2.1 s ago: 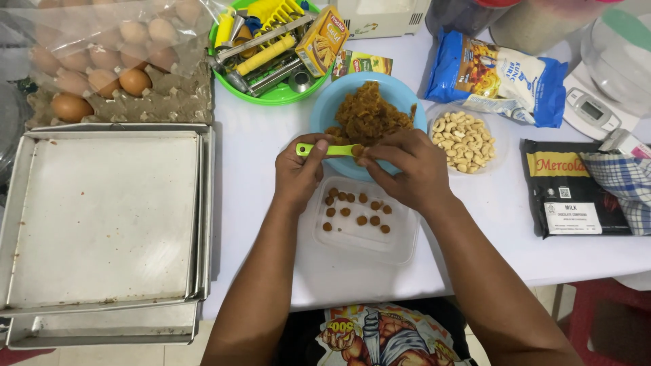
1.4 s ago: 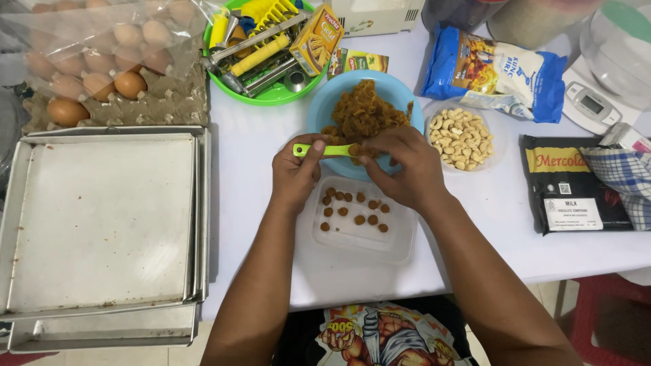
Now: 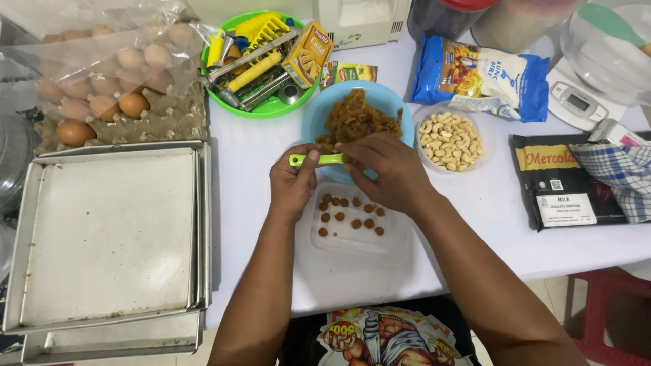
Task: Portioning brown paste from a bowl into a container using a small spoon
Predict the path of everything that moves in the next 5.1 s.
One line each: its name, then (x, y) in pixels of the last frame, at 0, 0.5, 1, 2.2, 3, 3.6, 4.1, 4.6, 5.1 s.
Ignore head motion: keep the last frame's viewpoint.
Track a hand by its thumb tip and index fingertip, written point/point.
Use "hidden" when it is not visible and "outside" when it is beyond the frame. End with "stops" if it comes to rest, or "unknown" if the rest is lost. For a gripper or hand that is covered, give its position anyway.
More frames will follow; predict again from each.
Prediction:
small lime-green measuring spoon: (323, 160) (322, 157) (321, 158) (318, 158) (344, 178) (360, 170) (370, 169) (369, 160) (357, 145)
small ball of brown paste: (353, 159) (362, 162) (372, 166) (346, 229) stops
left hand: (315, 151)/(320, 147) (310, 153)/(314, 148) (311, 152)/(315, 149) (310, 152)/(315, 145) (355, 170)/(365, 162) (364, 167)/(378, 157) (366, 164)/(381, 156) (378, 157)/(384, 146) (355, 134)/(358, 127)
right hand: (348, 161)/(338, 145) (349, 161)/(347, 145) (380, 174)/(365, 155) (421, 174)/(421, 178) (421, 175)/(416, 177) (419, 176)/(414, 179) (422, 173)/(415, 178) (423, 172)/(415, 178) (390, 174)/(404, 158)

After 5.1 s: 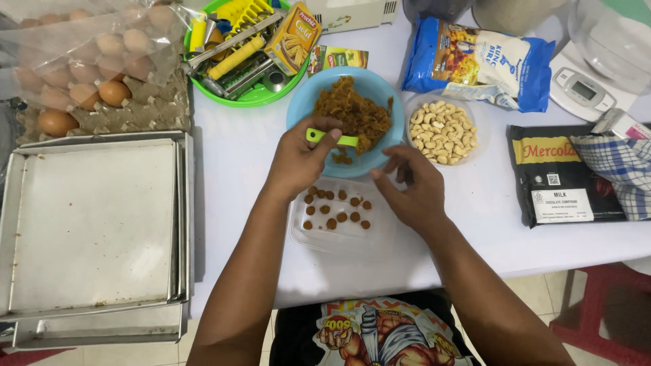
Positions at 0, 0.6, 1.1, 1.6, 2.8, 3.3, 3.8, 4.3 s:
small lime-green measuring spoon: (338, 139) (319, 142) (309, 137) (314, 142) (311, 141) (316, 145) (316, 147) (310, 143)
small ball of brown paste: (363, 143) (344, 137) (336, 131) (337, 136) (337, 138) (338, 140) (340, 142) (333, 139)
left hand: (335, 128)/(339, 120) (312, 138)/(316, 131) (302, 132)/(307, 128) (309, 137)/(313, 132) (303, 135)/(307, 130) (310, 140)/(314, 136) (310, 141)/(315, 137) (303, 138)/(307, 134)
right hand: (372, 169)/(387, 153) (351, 148)/(355, 121) (353, 137)/(341, 123) (337, 136)/(336, 125) (343, 159)/(342, 126) (332, 150)/(330, 127) (342, 146)/(341, 139) (348, 151)/(336, 138)

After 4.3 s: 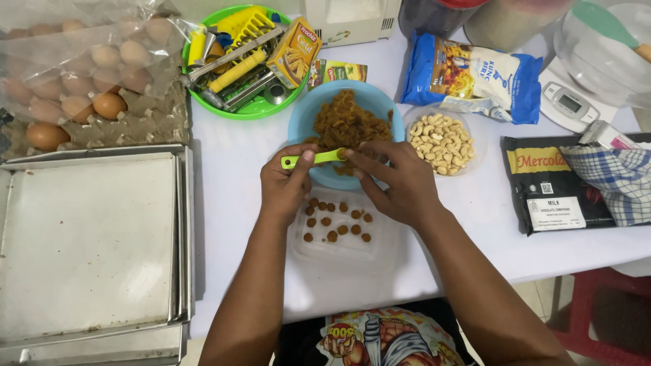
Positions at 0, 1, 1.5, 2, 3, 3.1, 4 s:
small lime-green measuring spoon: (316, 158) (316, 161) (321, 164) (322, 165) stops
left hand: (310, 152)/(314, 148) (311, 154)/(315, 150) (315, 161)/(318, 156) stops
right hand: (358, 166)/(347, 154) (352, 166)/(341, 145) (340, 165)/(342, 155) (342, 167)/(338, 155) (351, 165)/(339, 156) (348, 168)/(339, 158) (347, 174)/(339, 165)

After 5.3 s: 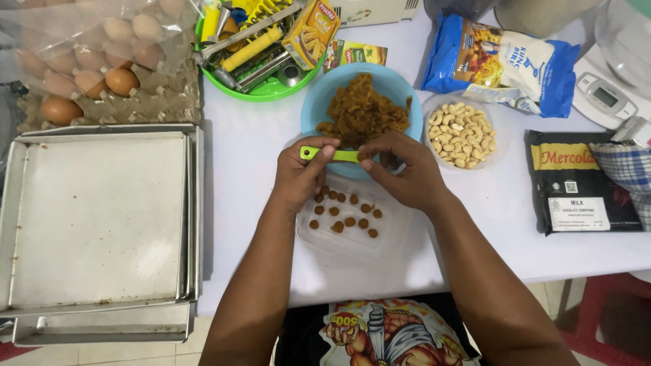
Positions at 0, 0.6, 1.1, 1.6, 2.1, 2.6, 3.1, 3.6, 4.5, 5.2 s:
right hand: (365, 158)/(359, 148) (363, 167)/(369, 151) (366, 164)/(358, 144) (361, 167)/(363, 152) (364, 162)/(359, 154) (372, 162)/(361, 148) (367, 165)/(358, 153) (370, 164)/(359, 157) (370, 169)/(366, 164) (370, 169)/(365, 163)

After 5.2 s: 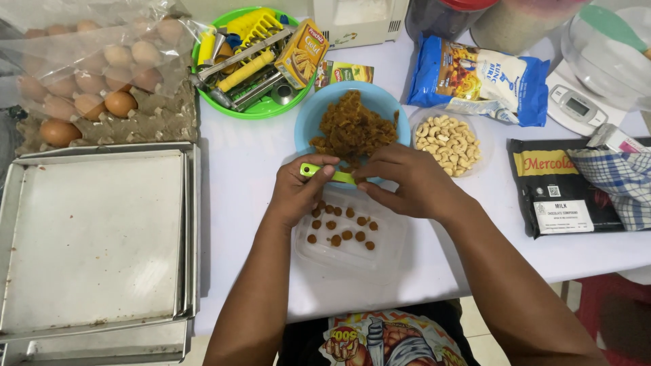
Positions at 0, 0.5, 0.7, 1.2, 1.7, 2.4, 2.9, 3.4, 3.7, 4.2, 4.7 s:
small lime-green measuring spoon: (333, 175) (326, 169) (321, 166) (320, 166) (319, 166) (324, 168) (321, 167) (323, 168) stops
small ball of brown paste: (358, 178) (354, 169) (348, 164) (346, 166) (346, 165) (348, 169) (346, 168) (352, 167) hidden hidden hidden
left hand: (331, 168)/(336, 160) (321, 164)/(326, 156) (313, 159)/(318, 153) (314, 155)/(318, 148) (313, 155)/(318, 147) (318, 161)/(322, 153) (315, 159)/(320, 152) (318, 160)/(322, 153) stops
right hand: (360, 183)/(355, 177) (348, 181)/(362, 164) (348, 182)/(351, 151) (361, 183)/(344, 169) (362, 183)/(351, 163) (348, 168)/(341, 159) (351, 166)/(343, 159) (353, 162)/(347, 157) (349, 172)/(344, 167) (352, 167)/(347, 166) (348, 171)/(347, 163)

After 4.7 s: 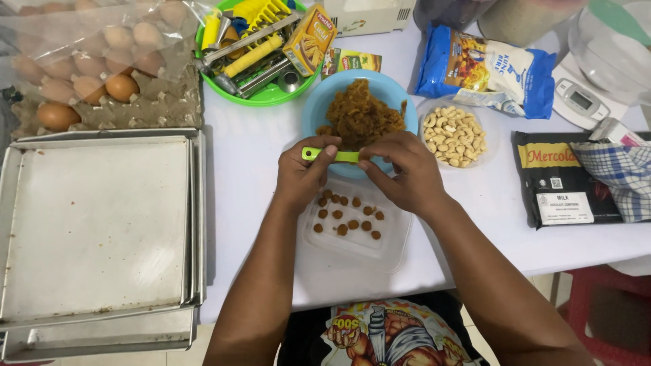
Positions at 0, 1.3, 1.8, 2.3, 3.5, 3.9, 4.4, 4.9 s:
small ball of brown paste: hidden (369, 160) (381, 157) (392, 154) (412, 151) stops
right hand: (361, 157)/(360, 149) (365, 165)/(364, 150) (385, 151)/(371, 144) (382, 155)/(386, 139) (419, 143)/(404, 139) (415, 146)/(410, 140) (415, 152)/(403, 145) (404, 159)/(403, 144)

